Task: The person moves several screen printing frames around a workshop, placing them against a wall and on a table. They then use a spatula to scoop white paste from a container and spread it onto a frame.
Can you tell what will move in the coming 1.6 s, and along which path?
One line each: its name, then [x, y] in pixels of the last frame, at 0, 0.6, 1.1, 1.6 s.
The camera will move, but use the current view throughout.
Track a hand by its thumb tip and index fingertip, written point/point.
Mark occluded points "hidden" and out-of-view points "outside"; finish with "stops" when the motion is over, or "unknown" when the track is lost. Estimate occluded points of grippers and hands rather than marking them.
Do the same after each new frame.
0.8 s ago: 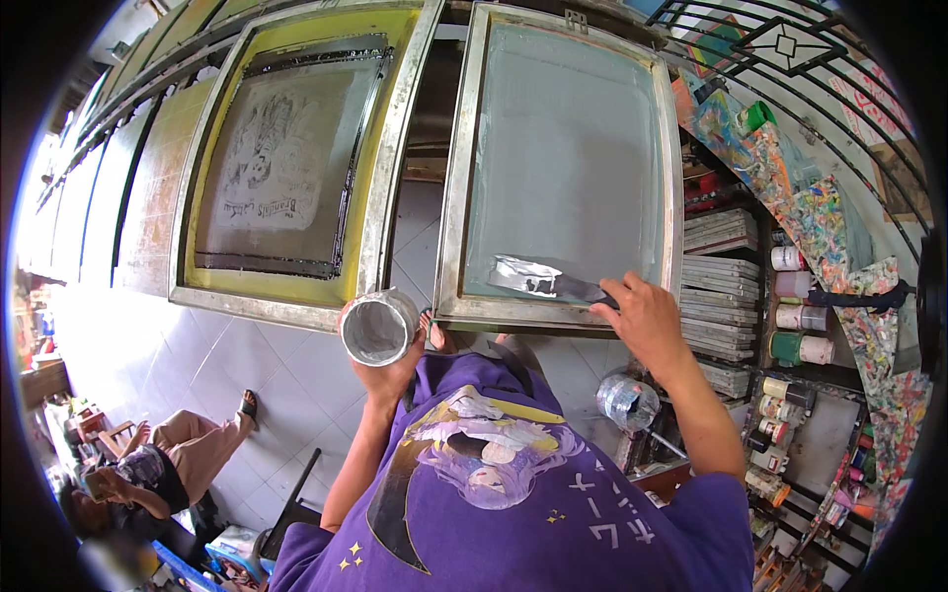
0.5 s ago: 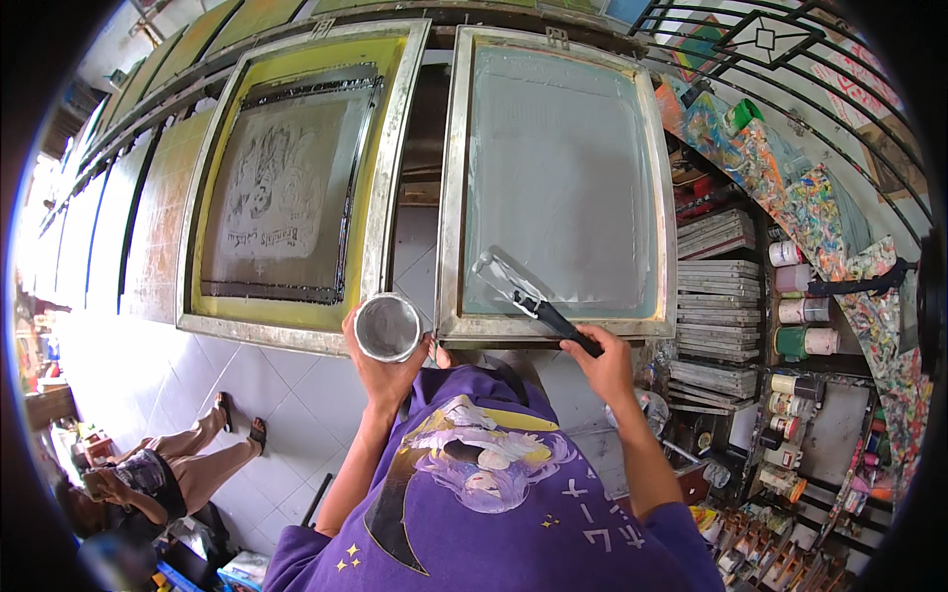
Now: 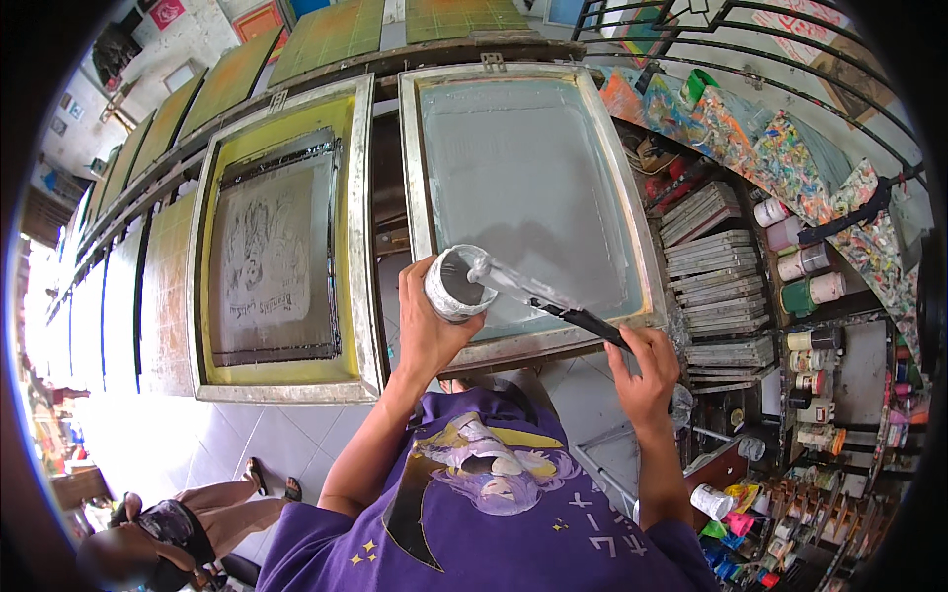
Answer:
round white paste container: [459, 283] [451, 280] [444, 278] [443, 303]
black-handled spatula: [551, 302] [553, 313] [630, 278] [648, 334]
left hand: [474, 312]/[433, 261] [461, 313]/[430, 255] [465, 307]/[425, 256] [476, 314]/[425, 280]
right hand: [611, 347]/[623, 329] [631, 352]/[625, 340] [666, 345]/[677, 323] [667, 373]/[677, 360]

